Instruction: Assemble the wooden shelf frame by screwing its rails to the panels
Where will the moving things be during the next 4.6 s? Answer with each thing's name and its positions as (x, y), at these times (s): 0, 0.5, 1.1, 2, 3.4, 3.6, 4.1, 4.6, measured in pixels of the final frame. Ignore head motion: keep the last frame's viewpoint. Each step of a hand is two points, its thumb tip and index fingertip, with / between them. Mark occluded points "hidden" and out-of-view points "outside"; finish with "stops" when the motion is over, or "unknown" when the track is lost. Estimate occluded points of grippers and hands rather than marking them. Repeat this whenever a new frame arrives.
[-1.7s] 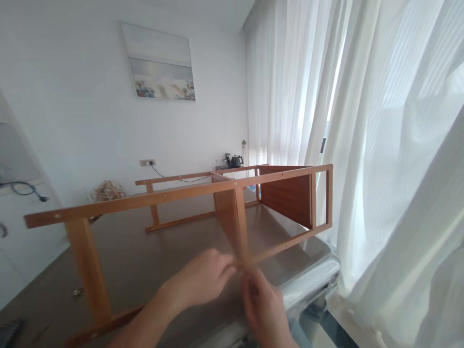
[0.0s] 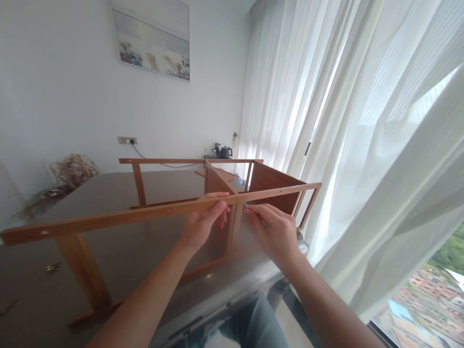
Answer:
small metal hex key: (245, 205) (240, 201) (240, 200) (241, 202) (239, 202) (239, 202) (242, 202) (248, 253)
left hand: (225, 202)/(227, 196) (224, 197)/(229, 194) (222, 199)/(226, 195) (222, 198)/(227, 194) (222, 198)/(227, 194) (222, 198)/(226, 194) (227, 264)/(217, 250) (227, 251)/(223, 257)
right hand: (252, 211)/(245, 213) (246, 206)/(240, 210) (250, 205)/(240, 210) (245, 204)/(248, 213) (243, 207)/(246, 218) (243, 206)/(245, 216) (248, 210)/(244, 215) (252, 258)/(246, 257)

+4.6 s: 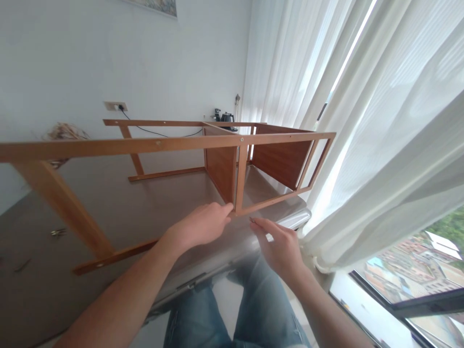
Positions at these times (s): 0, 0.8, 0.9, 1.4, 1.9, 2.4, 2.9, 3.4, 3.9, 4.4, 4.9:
wooden shelf frame: (222, 166) (221, 159) (221, 159) (220, 159) (220, 158) (221, 159) (220, 159) (219, 160) (220, 165) (221, 177) (221, 175)
small metal hex key: (251, 219) (237, 209) (237, 209) (237, 208) (237, 209) (237, 210) (236, 210) (235, 211) (237, 214) (247, 228) (256, 227)
left hand: (229, 218)/(225, 223) (226, 206)/(221, 215) (226, 206)/(221, 215) (226, 206)/(222, 216) (227, 206)/(221, 215) (228, 207)/(221, 217) (228, 206)/(221, 217) (227, 207)/(222, 216) (228, 211)/(225, 219) (225, 226)/(217, 232) (223, 228)/(219, 228)
right hand: (256, 225)/(250, 224) (240, 213)/(236, 213) (240, 212)/(236, 215) (240, 212)/(238, 219) (240, 212)/(241, 221) (240, 213)/(242, 225) (238, 213)/(241, 228) (238, 213)/(241, 231) (241, 219)/(235, 221) (251, 233)/(245, 234) (260, 235)/(254, 231)

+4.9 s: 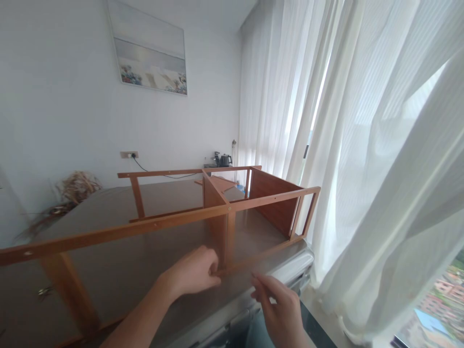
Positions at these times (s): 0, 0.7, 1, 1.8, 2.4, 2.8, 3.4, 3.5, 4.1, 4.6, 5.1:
wooden shelf frame: (217, 217) (216, 213) (214, 210) (213, 209) (215, 208) (214, 208) stops
small metal hex key: (252, 275) (250, 223) (242, 216) (232, 212) stops
left hand: (219, 278)/(215, 278) (219, 210)/(213, 228) (220, 208)/(213, 229) (221, 209)/(213, 231) (220, 209)/(214, 230) (220, 209)/(214, 231) (220, 208)/(213, 231) (220, 208)/(214, 231) (221, 209)/(215, 231) (216, 204)/(214, 231) (217, 205)/(215, 231)
right hand: (256, 284)/(250, 279) (254, 232)/(250, 230) (245, 221)/(242, 223) (238, 218)/(232, 221) (241, 218)/(232, 219) (236, 217)/(229, 221) (235, 219)/(229, 225) (235, 219)/(229, 224) (237, 217)/(230, 219) (236, 215)/(241, 232) (234, 214)/(244, 238)

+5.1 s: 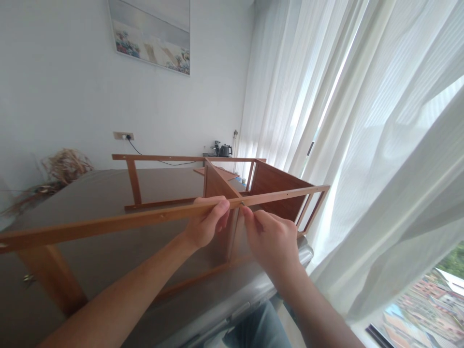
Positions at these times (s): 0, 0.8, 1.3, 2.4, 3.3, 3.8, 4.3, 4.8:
small metal hex key: (242, 205) (242, 204) (244, 205) (235, 257) (229, 252) stops
left hand: (229, 199)/(224, 226) (229, 198)/(225, 226) (235, 250)/(219, 245) (218, 250)/(211, 253) stops
right hand: (247, 209)/(256, 235) (247, 209)/(247, 222) (247, 212)/(249, 229) (239, 263)/(233, 268) (232, 259)/(228, 266) (231, 258)/(229, 271) (231, 257)/(234, 280) (231, 257)/(231, 275)

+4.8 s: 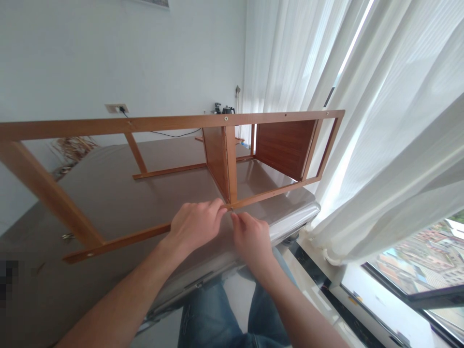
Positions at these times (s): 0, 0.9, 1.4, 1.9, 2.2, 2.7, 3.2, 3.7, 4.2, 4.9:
small metal hex key: (232, 212) (233, 210) (237, 218) (261, 182) (247, 166) (239, 162) (237, 160) (237, 159) (236, 163) (235, 163)
left hand: (223, 209)/(218, 212) (222, 209)/(218, 213) (221, 215)/(219, 223) (224, 221)/(222, 229) (226, 221)/(222, 226) (223, 162)/(224, 158) (221, 160)/(230, 157) stops
right hand: (235, 214)/(237, 229) (236, 216)/(232, 217) (245, 225)/(241, 233) (270, 192)/(261, 191) (257, 174)/(248, 178) (246, 168)/(241, 178) (243, 169)/(238, 180) (245, 167)/(238, 172) (240, 171)/(235, 182) (241, 169)/(235, 181)

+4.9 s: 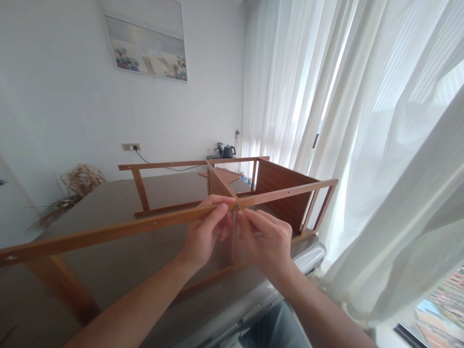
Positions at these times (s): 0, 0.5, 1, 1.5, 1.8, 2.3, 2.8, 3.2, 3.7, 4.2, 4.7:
wooden shelf frame: (220, 203) (220, 203) (219, 203) (218, 204) (218, 205) (218, 204) (221, 212) (221, 212) (225, 211) (222, 198) (219, 198)
small metal hex key: (238, 208) (240, 205) (239, 207) (239, 207) (238, 207) (238, 207) (244, 211) (265, 259) (257, 275) (242, 246) (241, 245)
left hand: (227, 205)/(233, 204) (226, 205)/(232, 204) (226, 204)/(232, 203) (226, 204)/(232, 203) (226, 204)/(232, 203) (225, 204)/(232, 202) (241, 258)/(227, 245) (231, 285)/(221, 274) (229, 264)/(225, 272) (229, 244)/(226, 253) (229, 243)/(224, 254)
right hand: (243, 215)/(238, 225) (243, 213)/(240, 223) (242, 213)/(239, 225) (242, 213)/(249, 237) (242, 213)/(248, 239) (241, 212)/(245, 238) (247, 220)/(246, 235) (270, 262)/(266, 271) (262, 281)/(255, 281) (247, 252)/(243, 257) (244, 250)/(242, 260)

